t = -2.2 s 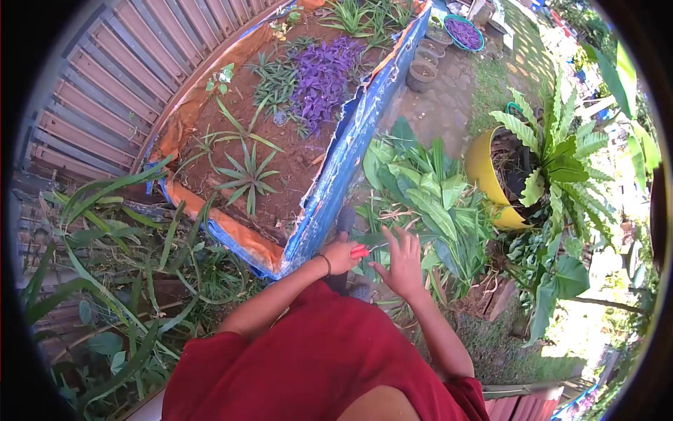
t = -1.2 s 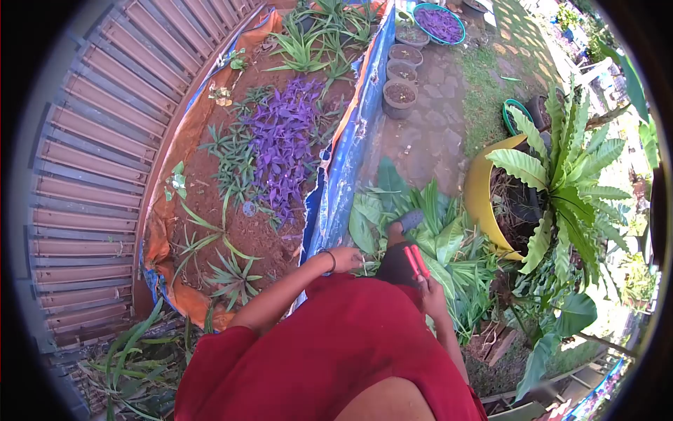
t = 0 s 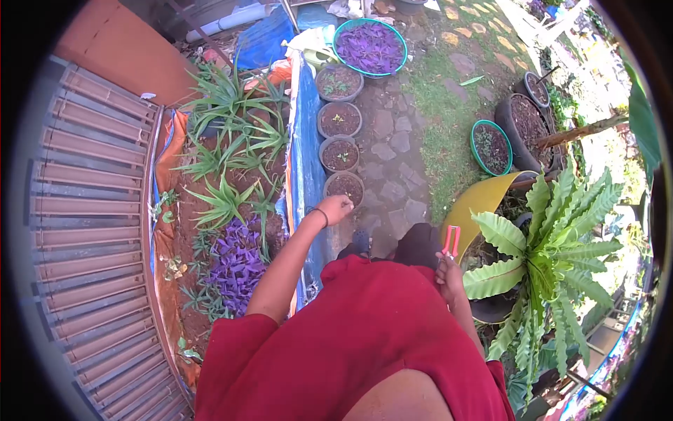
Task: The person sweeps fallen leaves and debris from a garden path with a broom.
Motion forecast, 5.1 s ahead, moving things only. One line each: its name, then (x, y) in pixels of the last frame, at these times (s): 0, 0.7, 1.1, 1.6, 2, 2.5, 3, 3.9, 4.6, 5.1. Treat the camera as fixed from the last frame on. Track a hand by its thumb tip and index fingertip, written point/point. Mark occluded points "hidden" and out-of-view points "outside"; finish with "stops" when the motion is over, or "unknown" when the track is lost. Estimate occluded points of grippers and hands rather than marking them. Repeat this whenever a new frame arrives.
red-handled garden shears: (449, 252) (497, 84) (500, 6) (499, 12) outside outside outside outside outside outside
left hand: (351, 206)/(348, 205) (351, 202)/(350, 201) (384, 87)/(385, 87) (446, 24)/(445, 25) (488, 12)/(498, 12) outside outside outside outside outside
right hand: (448, 253)/(437, 256) (486, 122)/(479, 125) (487, 47)/(480, 52) (494, 49)/(489, 50) (497, 12)/(494, 16) outside (508, 30)/(509, 34) outside outside outside

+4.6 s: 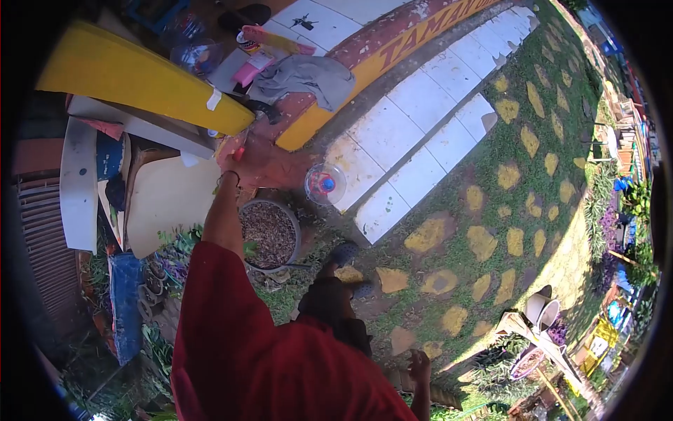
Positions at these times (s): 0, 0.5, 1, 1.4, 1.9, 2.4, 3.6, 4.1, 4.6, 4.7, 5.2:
red-handled garden shears: (241, 148) (290, 174) (425, 333) hidden hidden hidden hidden hidden hidden hidden hidden
long-handled stick broom with orange collar: hidden hidden (528, 336) (528, 336) (528, 336) (528, 336) (551, 344) stops
left hand: (244, 157)/(237, 153) (290, 160)/(281, 144) (499, 330)/(498, 324) (486, 304)/(486, 302) (574, 293)/(571, 290) (567, 292)/(565, 287) (591, 291)/(587, 288) (585, 282)/(582, 280) (591, 294)/(589, 292) (590, 303)/(588, 301) (564, 308)/(561, 306)
right hand: (414, 353)/(411, 353) (446, 366)/(443, 364) (461, 396)/(456, 395) (492, 389)/(486, 388) (537, 371)/(532, 372) (553, 366)/(550, 371) (579, 359)/(572, 367) (567, 335)/(562, 335) (556, 351)/(553, 355) (551, 353)/(548, 357) (529, 338)/(526, 344)

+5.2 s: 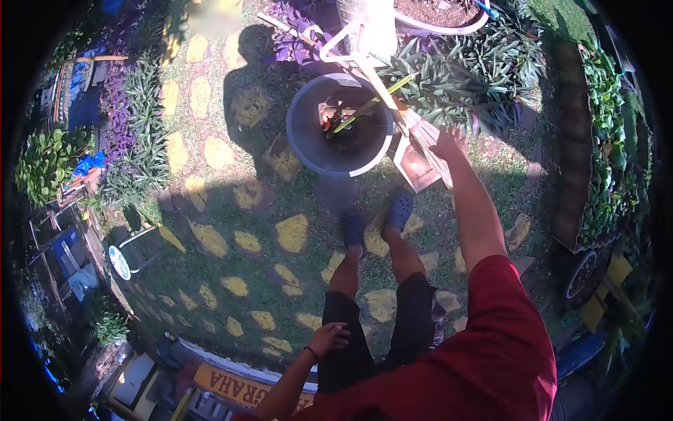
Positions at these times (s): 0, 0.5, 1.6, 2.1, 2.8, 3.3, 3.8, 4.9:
long-handled stick broom with orange collar: (401, 109) (399, 110) outside outside outside outside outside outside
left hand: (339, 325)/(346, 325) (338, 310)/(348, 319) (388, 364)/(383, 349) (455, 387)/(440, 372) (557, 363)/(544, 360) (561, 414)/(558, 416) outside (570, 367)/(571, 364)
right hand: (431, 149)/(444, 125) (423, 147)/(436, 124) outside outside outside outside outside outside

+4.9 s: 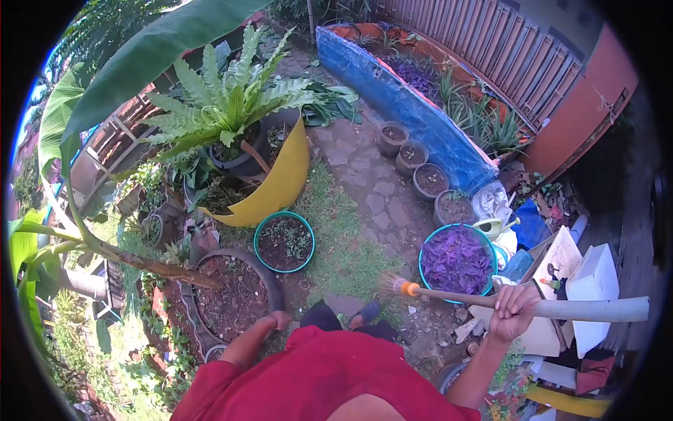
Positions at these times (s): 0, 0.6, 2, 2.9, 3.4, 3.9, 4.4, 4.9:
long-handled stick broom with orange collar: (409, 288) (368, 101) (345, 10) outside outside outside outside outside
left hand: (290, 323)/(288, 321) (284, 218)/(286, 220) (316, 56)/(317, 61) (309, 60)/(309, 63) (301, 39)/(301, 43) (286, 30)/(286, 33) (275, 36)/(276, 38) (279, 27)/(279, 29)
right hand: (540, 304)/(518, 314) (449, 59)/(443, 74) outside outside outside outside outside outside

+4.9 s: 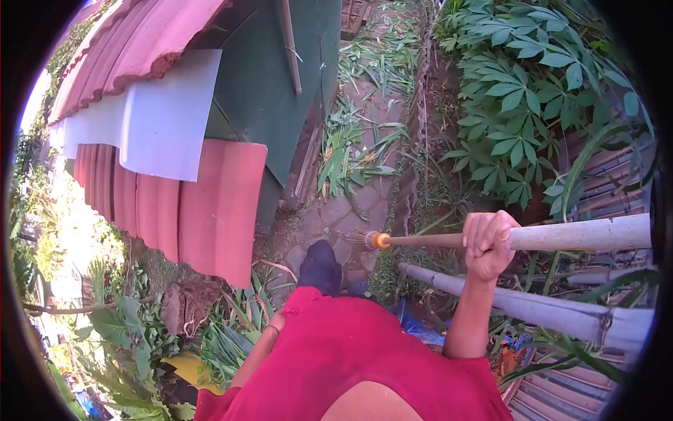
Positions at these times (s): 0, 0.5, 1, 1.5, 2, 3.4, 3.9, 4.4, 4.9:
long-handled stick broom with orange collar: (381, 241) (384, 52) (399, 11) outside outside outside outside outside outside
left hand: (290, 316)/(292, 313) (282, 199)/(284, 201) (318, 138)/(320, 142) (351, 96)/(352, 100) (359, 47)/(358, 50) outside outside/(373, 1) outside outside
right hand: (510, 227)/(489, 245) (450, 29)/(450, 48) outside/(437, 7) outside/(447, 1) outside outside outside outside outside

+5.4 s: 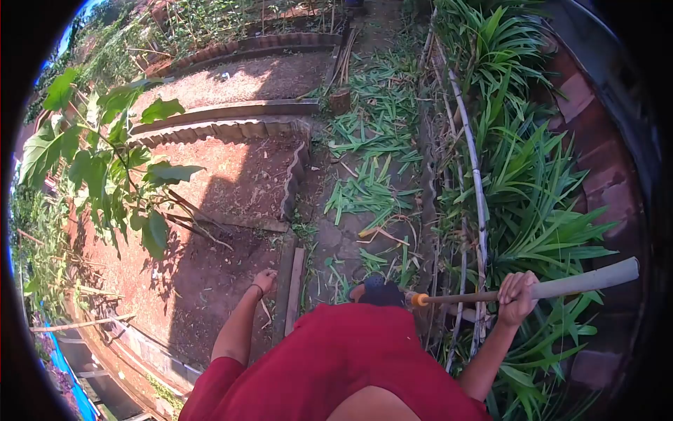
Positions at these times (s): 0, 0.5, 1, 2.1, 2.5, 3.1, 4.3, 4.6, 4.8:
long-handled stick broom with orange collar: (420, 300) (435, 108) (411, 40) (405, 8) outside outside outside stops
left hand: (277, 274)/(276, 274) (313, 243)/(313, 246) (352, 81)/(351, 84) (356, 71)/(355, 74) (362, 21)/(361, 24) (346, 32)/(345, 34) outside (362, 10)/(362, 11) (370, 11)/(369, 13)
right hand: (531, 278)/(520, 293) (498, 98)/(497, 108) (460, 24)/(460, 34) (422, 3)/(423, 7) outside outside outside stops

